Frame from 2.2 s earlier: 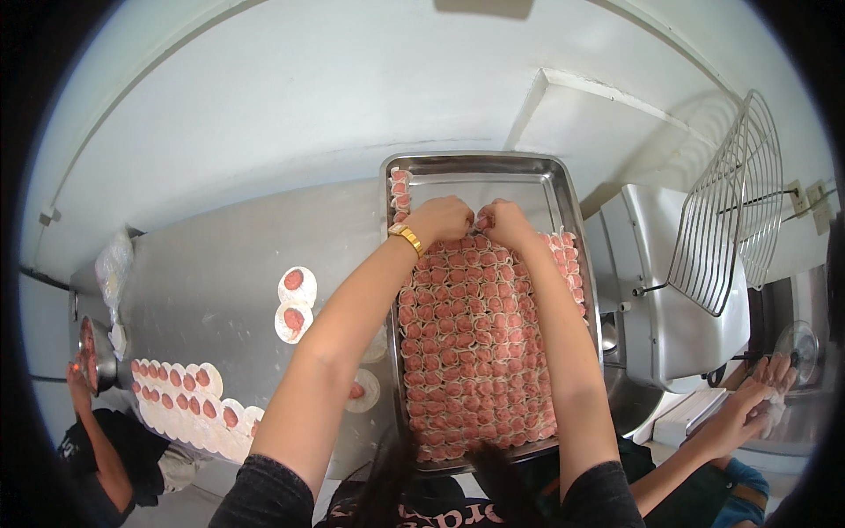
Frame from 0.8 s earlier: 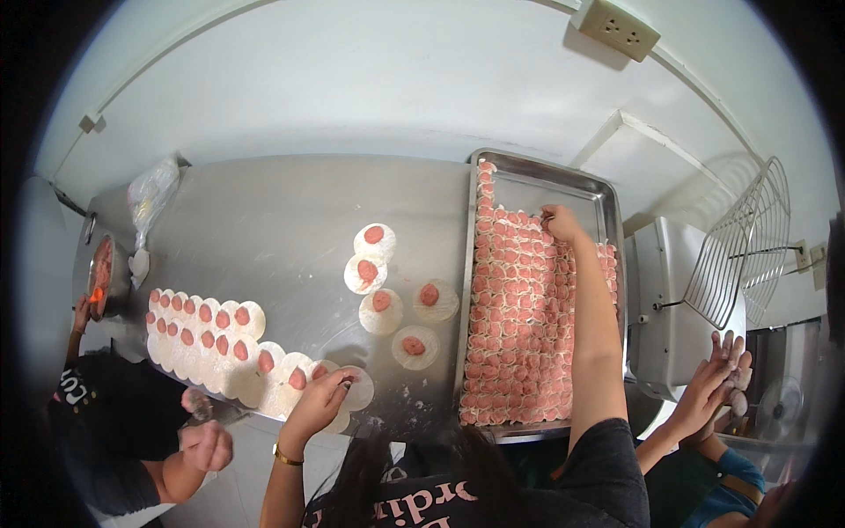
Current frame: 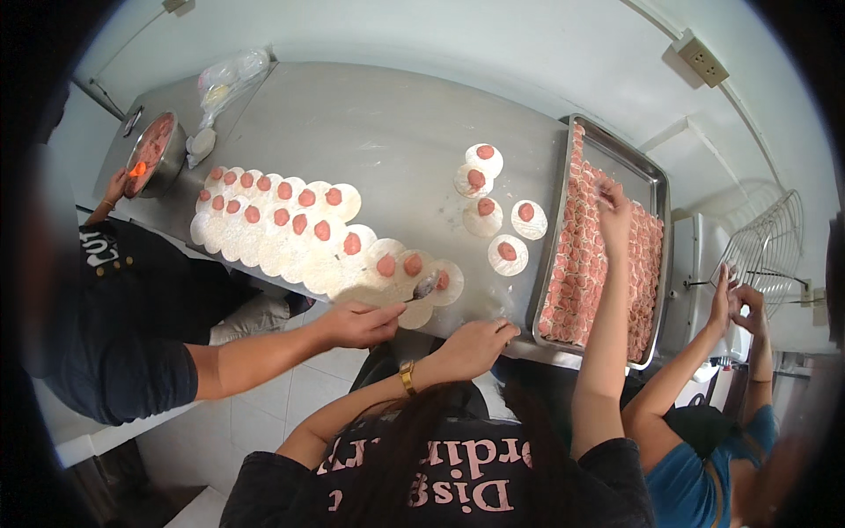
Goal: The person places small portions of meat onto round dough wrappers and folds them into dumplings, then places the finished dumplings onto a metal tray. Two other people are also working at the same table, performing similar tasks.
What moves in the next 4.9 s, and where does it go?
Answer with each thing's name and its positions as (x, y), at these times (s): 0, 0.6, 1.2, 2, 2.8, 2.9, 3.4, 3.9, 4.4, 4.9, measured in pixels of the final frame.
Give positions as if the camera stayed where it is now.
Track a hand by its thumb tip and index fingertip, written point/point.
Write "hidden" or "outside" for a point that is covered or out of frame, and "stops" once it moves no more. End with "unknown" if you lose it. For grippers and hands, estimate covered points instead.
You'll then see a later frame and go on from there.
round wrapper with meat filling: (337, 198) (337, 198) (383, 201) (450, 325) (480, 327) (484, 328) (496, 326) (492, 324) (496, 328) (498, 328)
left hand: (500, 346)/(514, 333) (353, 319)/(359, 304) (311, 333)/(318, 321) (433, 292)/(452, 296) (473, 320)/(479, 313) (473, 317)/(476, 311) (480, 325)/(485, 313) (481, 326)/(483, 306) (487, 331)/(484, 315) (488, 332)/(486, 315)
right hand: (600, 202)/(598, 179) (413, 215)/(415, 204) (410, 190)/(401, 186) (479, 313)/(470, 306) (485, 333)/(488, 318) (491, 330)/(495, 317) (497, 335)/(507, 318) (494, 326)/(500, 304) (502, 326)/(503, 314) (499, 330)/(501, 315)

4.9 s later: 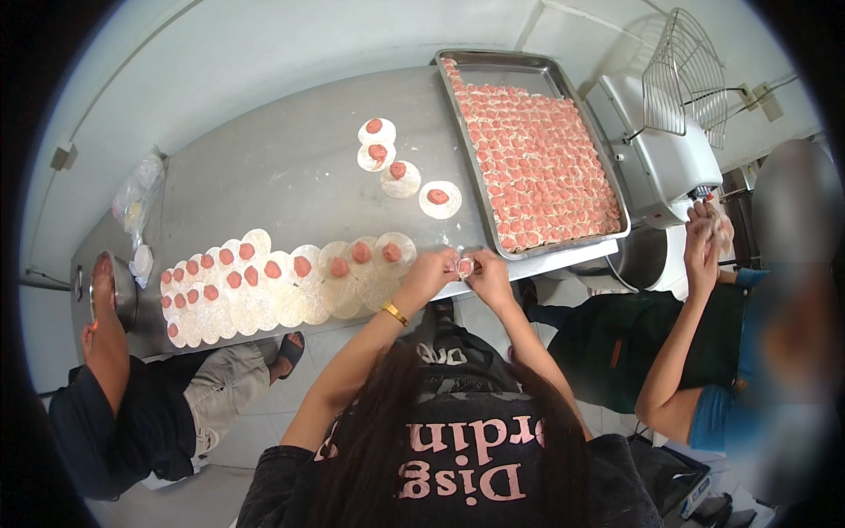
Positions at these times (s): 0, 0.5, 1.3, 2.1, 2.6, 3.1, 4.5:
round wrapper with meat filling: (463, 267) (466, 266) (485, 223) (528, 102) (523, 101) (526, 100) hidden
left hand: (463, 277)/(453, 264) (461, 278)/(451, 266) (413, 290)/(407, 281) (371, 391)/(362, 380) (379, 378)/(367, 367) (382, 386)/(369, 375) (365, 415)/(351, 407)
right hand: (472, 271)/(466, 256) (475, 266)/(466, 250) (488, 234)/(484, 217) (527, 102)/(528, 99) (524, 101)/(521, 99) (526, 100)/(523, 100) (507, 66)/(496, 53)

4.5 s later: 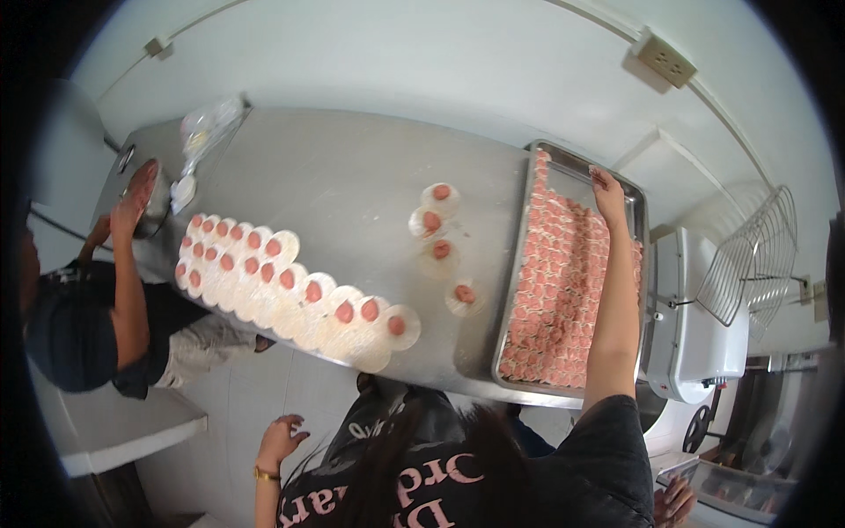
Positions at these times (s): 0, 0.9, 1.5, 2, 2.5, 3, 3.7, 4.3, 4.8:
round wrapper with meat filling: (276, 247) (287, 241) (348, 320) (410, 363) (420, 362) (419, 355) (425, 369) (427, 373) (439, 376)
left hand: (308, 436)/(301, 423) (278, 443)/(272, 433) (324, 303)/(355, 305) (407, 335)/(418, 336) (418, 350)/(427, 342) (417, 348)/(416, 336) (424, 368)/(424, 353) (429, 373)/(428, 358) (435, 373)/(433, 362)
right hand: (597, 185)/(592, 166) (311, 234)/(313, 227) (387, 311)/(376, 292) (436, 346)/(439, 342) (435, 362)/(437, 346) (432, 361)/(436, 349) (440, 371)/(445, 351) (443, 371)/(446, 355) (450, 375)/(452, 361)

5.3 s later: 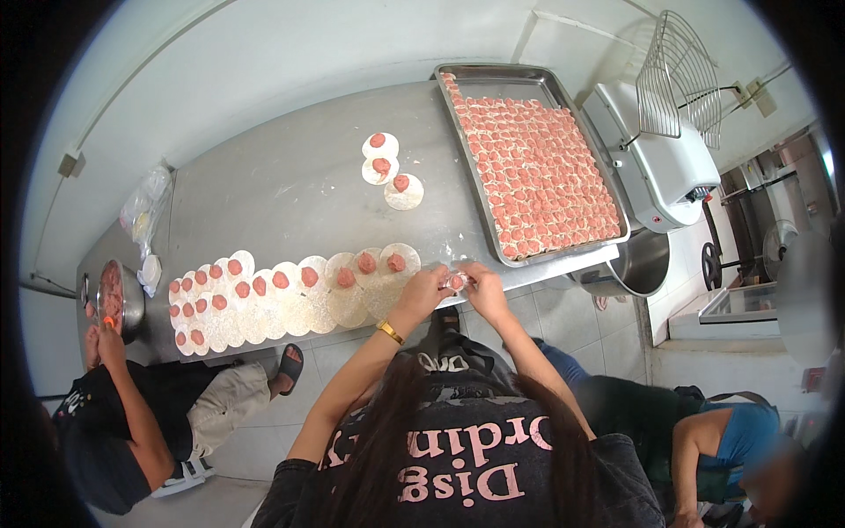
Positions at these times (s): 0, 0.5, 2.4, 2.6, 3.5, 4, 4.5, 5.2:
round wrapper with meat filling: (454, 282) (459, 278) (532, 112) (532, 109) (530, 106) (527, 107) hidden hidden
left hand: (455, 290)/(445, 279) (454, 284)/(445, 276) (403, 405)/(399, 402) (406, 398)/(401, 395) (403, 404)/(399, 397) (402, 413)/(396, 408) (403, 415)/(397, 412) (354, 415)/(350, 410)
right hand: (464, 285)/(458, 265) (473, 285)/(464, 267) (534, 110)/(528, 105) (535, 109)/(529, 105) (536, 107)/(528, 106) (535, 108)/(523, 104) (489, 94)/(477, 89) (295, 232)/(290, 224)

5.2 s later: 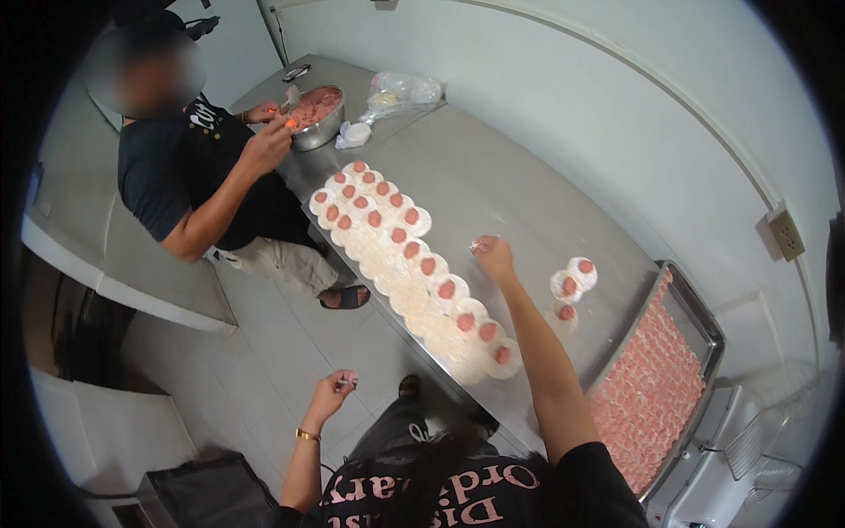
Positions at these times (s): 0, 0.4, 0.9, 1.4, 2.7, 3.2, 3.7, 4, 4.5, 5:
round wrapper with meat filling: (413, 218) (416, 221) (499, 288) (511, 404) stops
left hand: (351, 386)/(352, 379) (316, 380)/(317, 375) (442, 319)/(452, 314) (503, 386)/(517, 383) (505, 398)/(512, 392) (497, 402)/(509, 391) (499, 405)/(507, 394) stops
right hand: (473, 250)/(476, 240) (437, 233)/(441, 226) (521, 304)/(524, 296) (520, 409)/(524, 404) (513, 417)/(522, 412) (508, 415)/(519, 408) stops

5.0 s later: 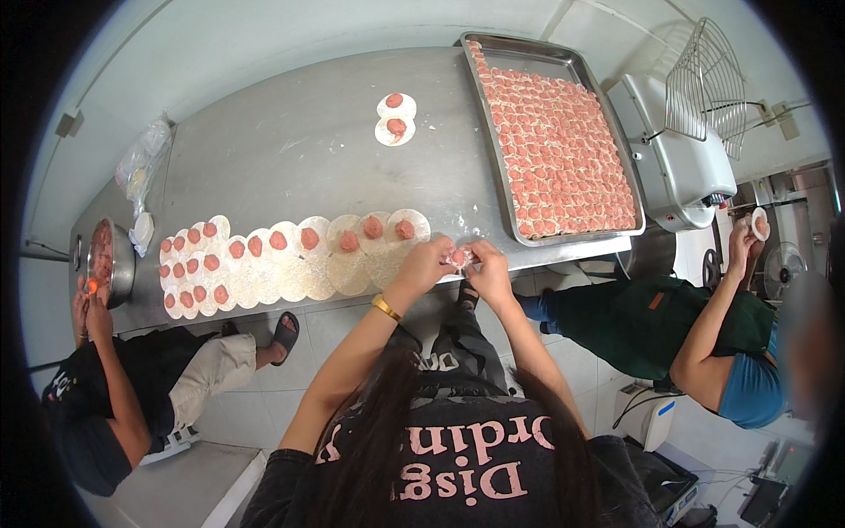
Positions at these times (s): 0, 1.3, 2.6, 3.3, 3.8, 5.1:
round wrapper with meat filling: (459, 256) (459, 254) (571, 91) (571, 92) (577, 95) hidden
left hand: (457, 269)/(449, 253) (456, 261)/(448, 250) (430, 303)/(420, 291) (451, 296)/(440, 280) (455, 298)/(443, 280) (433, 311)/(422, 294)
right hand: (470, 265)/(463, 248) (470, 266)/(461, 239) (577, 90)/(573, 89) (579, 94)/(573, 92) (583, 96)/(576, 94) (578, 65)/(569, 57)

